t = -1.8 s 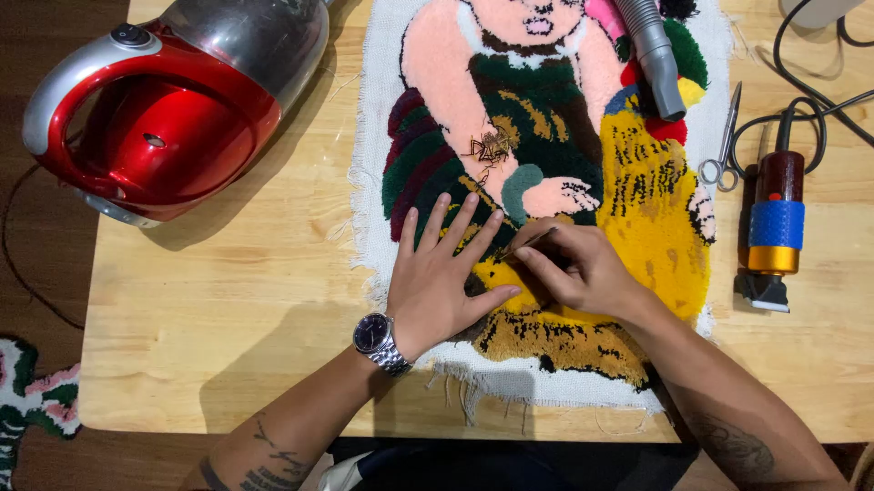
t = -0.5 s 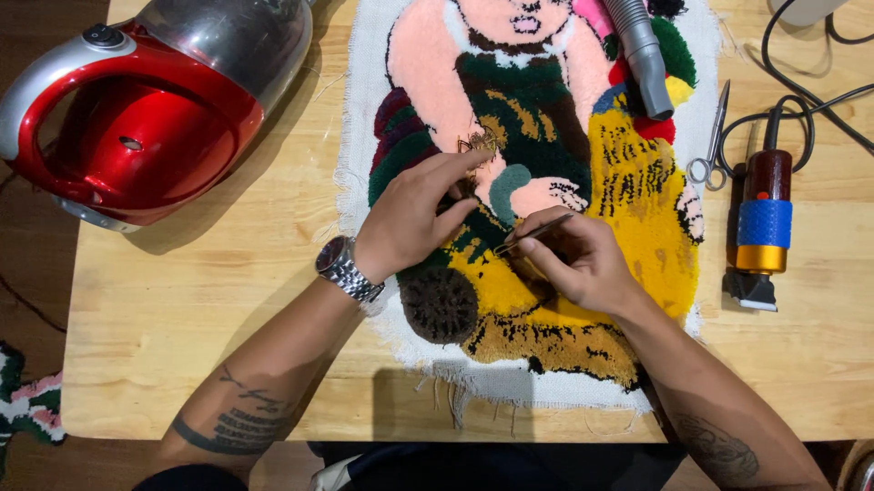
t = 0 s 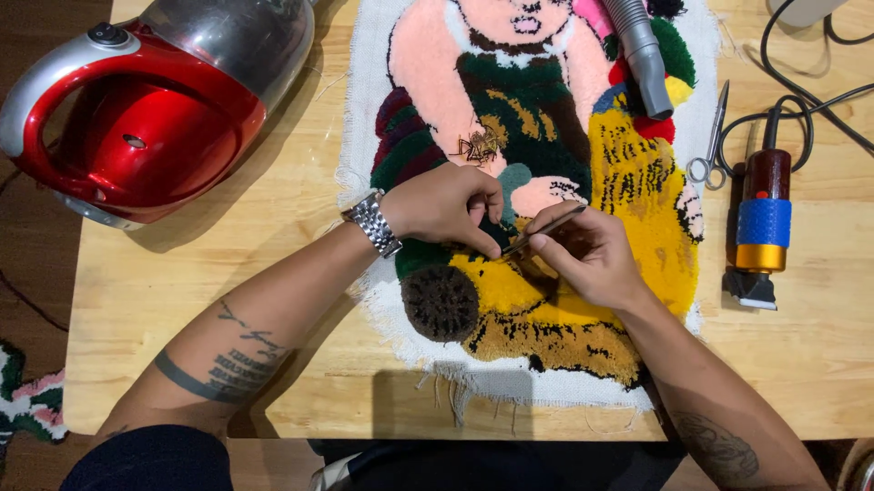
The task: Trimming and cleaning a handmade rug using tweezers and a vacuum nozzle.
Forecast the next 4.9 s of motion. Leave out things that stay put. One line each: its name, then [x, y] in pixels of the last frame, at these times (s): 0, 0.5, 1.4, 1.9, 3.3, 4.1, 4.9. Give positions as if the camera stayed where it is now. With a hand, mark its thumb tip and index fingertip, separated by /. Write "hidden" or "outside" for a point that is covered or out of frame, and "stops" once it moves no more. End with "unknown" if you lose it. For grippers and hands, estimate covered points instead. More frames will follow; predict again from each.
metal tweezers: [544, 230] [540, 233] [534, 232] [521, 243] [537, 231] [525, 241] [519, 244]
left hand: [493, 258]/[488, 225] [498, 257]/[491, 222] [499, 247]/[492, 214] [499, 247]/[490, 213] [495, 245]/[489, 215] [473, 266]/[502, 242] [472, 217]/[488, 208]
right hand: [533, 243]/[532, 235] [524, 248]/[519, 241] [518, 241]/[511, 232] [516, 254]/[504, 249] [520, 240]/[515, 233] [516, 248]/[507, 239] [515, 254]/[502, 249]

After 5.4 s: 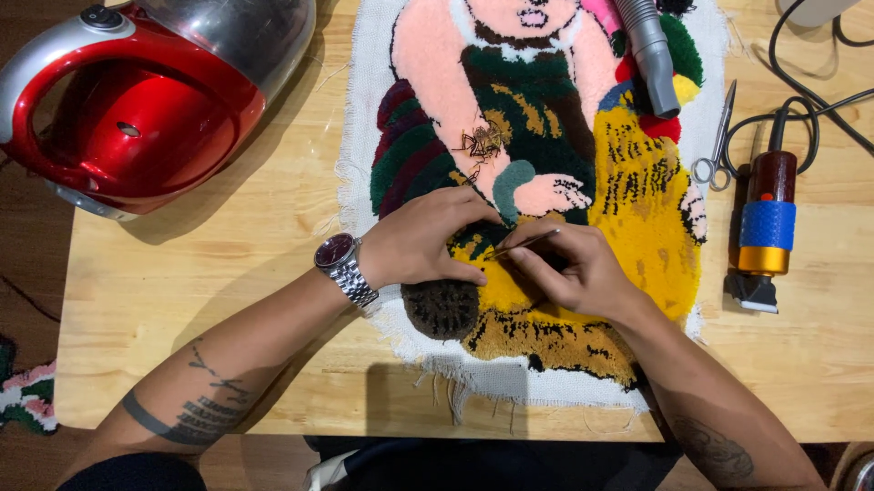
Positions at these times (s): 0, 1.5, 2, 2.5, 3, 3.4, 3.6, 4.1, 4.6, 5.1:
metal tweezers: [524, 243] [532, 232] [519, 242] [525, 238] [542, 227] [558, 221] [566, 213] [522, 240] stops
left hand: [487, 283]/[497, 217] [487, 245]/[485, 227] [489, 242]/[486, 224] [487, 242]/[488, 223] [480, 238]/[488, 226] [490, 253]/[487, 250] [497, 191]/[491, 195] [478, 248]/[481, 233] [478, 274]/[476, 265] [481, 271]/[480, 262]
right hand: [515, 256]/[509, 245] [520, 236]/[508, 230] [515, 253]/[500, 246] [516, 254]/[505, 246] [526, 237]/[520, 227] [548, 227]/[546, 220] [557, 217]/[556, 208] [512, 248]/[500, 240] stops

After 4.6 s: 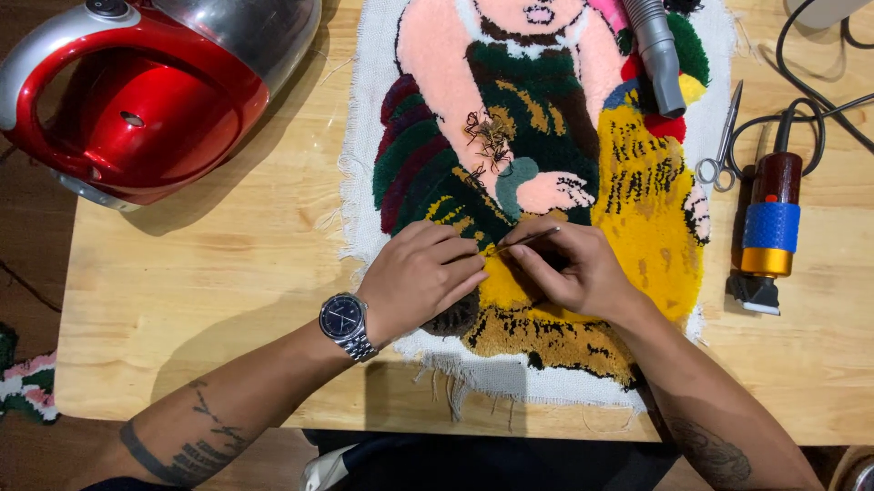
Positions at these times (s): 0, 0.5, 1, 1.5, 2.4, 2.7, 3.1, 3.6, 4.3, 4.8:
metal tweezers: [527, 239] [526, 238] [520, 246] [516, 247] [517, 247] [531, 236] [517, 248] [548, 217] [519, 245] [535, 228]
right hand: [517, 248]/[506, 240] [520, 244]/[506, 234] [518, 255]/[506, 248] [513, 252]/[503, 247] [514, 252]/[505, 246] [522, 241]/[515, 232] [518, 255]/[506, 248] [525, 226]/[519, 215] [516, 255]/[502, 245] [524, 238]/[515, 228]

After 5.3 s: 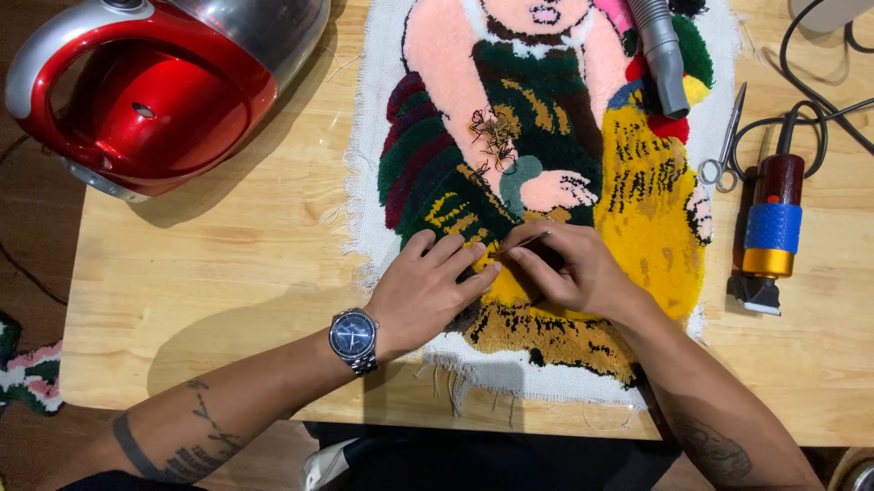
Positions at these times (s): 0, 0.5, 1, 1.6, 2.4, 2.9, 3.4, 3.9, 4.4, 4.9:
metal tweezers: [522, 244] [522, 245] [526, 242] [535, 230] [532, 232] [522, 239] [519, 241] [538, 224] [519, 245] [520, 244]
right hand: [520, 252]/[503, 244] [519, 255]/[506, 246] [520, 253]/[509, 241] [529, 239]/[522, 226] [529, 240]/[519, 230] [518, 245]/[504, 237] [518, 253]/[505, 243] [524, 231]/[518, 221] [519, 254]/[504, 244] [518, 251]/[504, 242]

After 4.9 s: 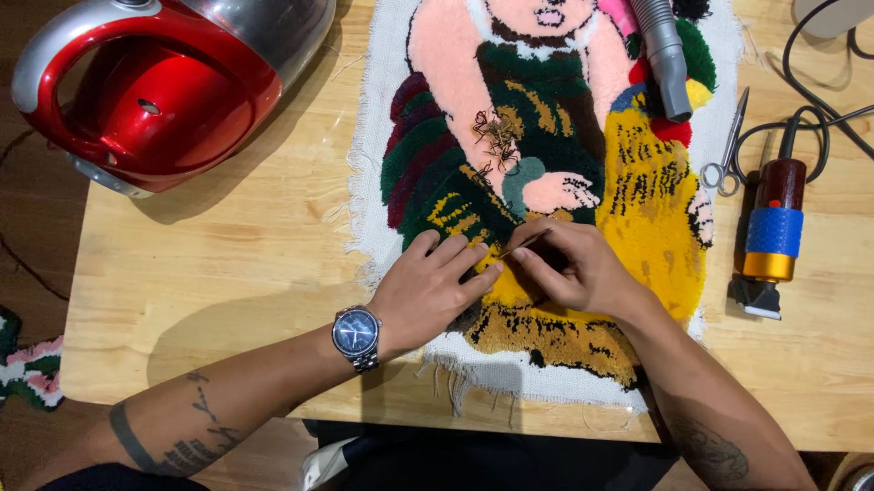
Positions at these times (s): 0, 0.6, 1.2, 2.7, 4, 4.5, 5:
right hand: [521, 251]/[508, 242] [520, 254]/[502, 245] [531, 241]/[522, 231] [527, 253]/[516, 245] [526, 251]/[512, 244] stops

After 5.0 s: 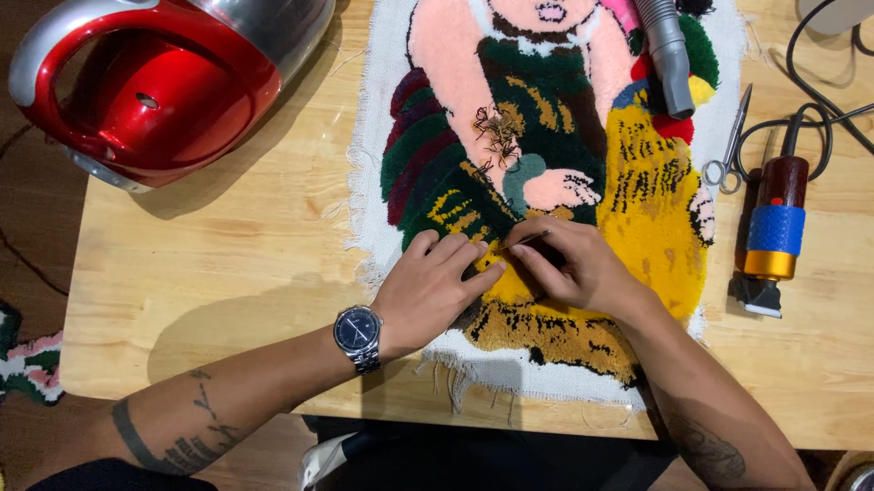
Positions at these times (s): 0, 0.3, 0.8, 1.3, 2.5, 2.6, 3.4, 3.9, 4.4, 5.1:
metal tweezers: [524, 240] [525, 242] [527, 241] [529, 242] [537, 231] [561, 213] [589, 209] [603, 219] [619, 230] [619, 230]
grey vacuum nozzle with hose: [672, 68] [672, 68] [672, 68] [672, 68] [672, 68] [672, 68] [672, 68] [672, 68] [727, 77] [565, 37]
left hand: [479, 280]/[496, 263] [479, 283]/[494, 265] [481, 281]/[495, 264] [481, 280]/[495, 263] [481, 277]/[478, 268] [493, 260]/[494, 224] [475, 172]/[500, 140] [327, 37]/[305, 31] [204, 62]/outside [190, 54]/outside
right hand: [524, 251]/[507, 243] [524, 251]/[513, 244] [528, 252]/[517, 244] [526, 249]/[515, 241] [526, 240]/[519, 231] [546, 224]/[544, 213] [579, 222]/[579, 207] [502, 193]/[505, 171] [693, 69]/[736, 39] [570, 6]/[588, 7]

